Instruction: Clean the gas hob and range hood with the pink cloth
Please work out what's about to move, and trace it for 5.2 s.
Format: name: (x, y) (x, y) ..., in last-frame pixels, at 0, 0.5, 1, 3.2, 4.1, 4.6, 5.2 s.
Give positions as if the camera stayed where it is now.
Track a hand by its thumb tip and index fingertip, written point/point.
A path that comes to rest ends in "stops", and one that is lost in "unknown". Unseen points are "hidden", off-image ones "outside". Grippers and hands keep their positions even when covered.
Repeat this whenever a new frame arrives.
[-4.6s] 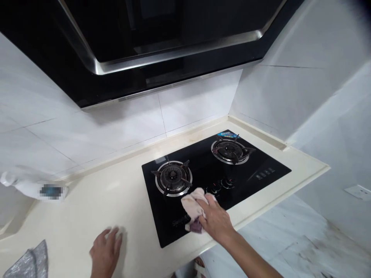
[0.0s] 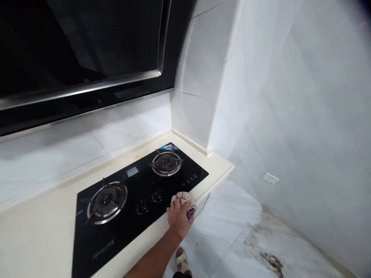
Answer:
pink cloth: (184, 204) (212, 184) (209, 195) (174, 145) (222, 159) stops
left hand: (191, 216)/(189, 204) (221, 195)/(221, 188) (200, 182)/(210, 186) (151, 225)/(149, 221) (154, 218)/(148, 216) stops

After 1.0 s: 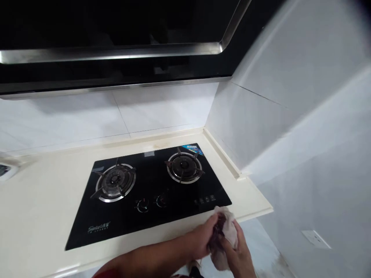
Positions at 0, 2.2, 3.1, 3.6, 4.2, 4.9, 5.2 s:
pink cloth: (223, 234) (199, 146) (257, 189) (258, 190) stops
left hand: (218, 215)/(229, 223) (146, 224)/(146, 218) (151, 219)/(146, 213) stops
right hand: (222, 234)/(231, 218) (202, 152)/(201, 149) (257, 201)/(260, 194) (256, 198)/(260, 194) (255, 199)/(260, 194) (256, 199)/(260, 194) (251, 201)/(256, 197)

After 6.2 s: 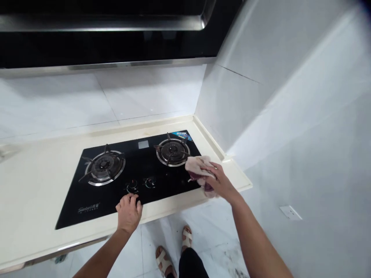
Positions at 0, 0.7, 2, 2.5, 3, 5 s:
pink cloth: (201, 171) (161, 208) (153, 171) (183, 191) (189, 175) (139, 178)
left hand: (137, 201)/(137, 196) (136, 204)/(137, 199) (136, 205)/(137, 200) (136, 205)/(137, 200) (138, 208)/(138, 201) (134, 210)/(134, 200)
right hand: (205, 176)/(201, 168) (169, 208)/(165, 208) (155, 172)/(155, 172) (193, 194)/(189, 195) (191, 160)/(187, 158) (134, 202)/(137, 192)

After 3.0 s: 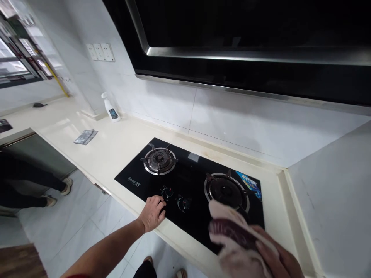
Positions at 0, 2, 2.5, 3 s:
pink cloth: (235, 239) (179, 188) (181, 210) (198, 260)
left hand: (163, 211)/(166, 206) (159, 209)/(164, 202) (158, 208)/(163, 203) (165, 225)/(171, 218)
right hand: (250, 227)/(245, 217) (163, 204)/(170, 198) (173, 243)/(172, 240) (230, 274)/(233, 264)

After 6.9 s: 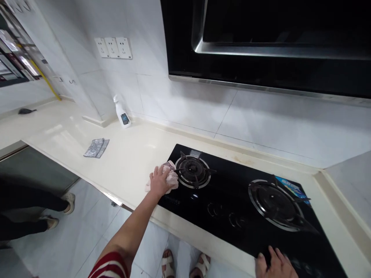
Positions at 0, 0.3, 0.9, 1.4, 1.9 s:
pink cloth: (166, 177) (167, 187) (243, 250) (289, 263) (262, 230)
left hand: (171, 182)/(169, 169) (171, 194)/(168, 183) (256, 277)/(250, 256) outside/(274, 259) (224, 235)/(220, 224)

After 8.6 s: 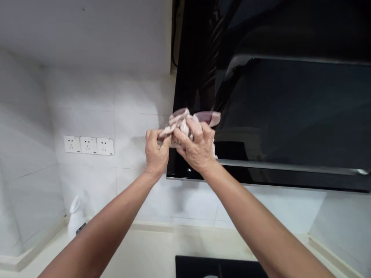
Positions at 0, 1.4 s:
pink cloth: (190, 129) (318, 176)
left hand: (168, 137)/(166, 137) (226, 178)/(226, 162)
right hand: (179, 143)/(174, 132) (309, 183)/(313, 170)

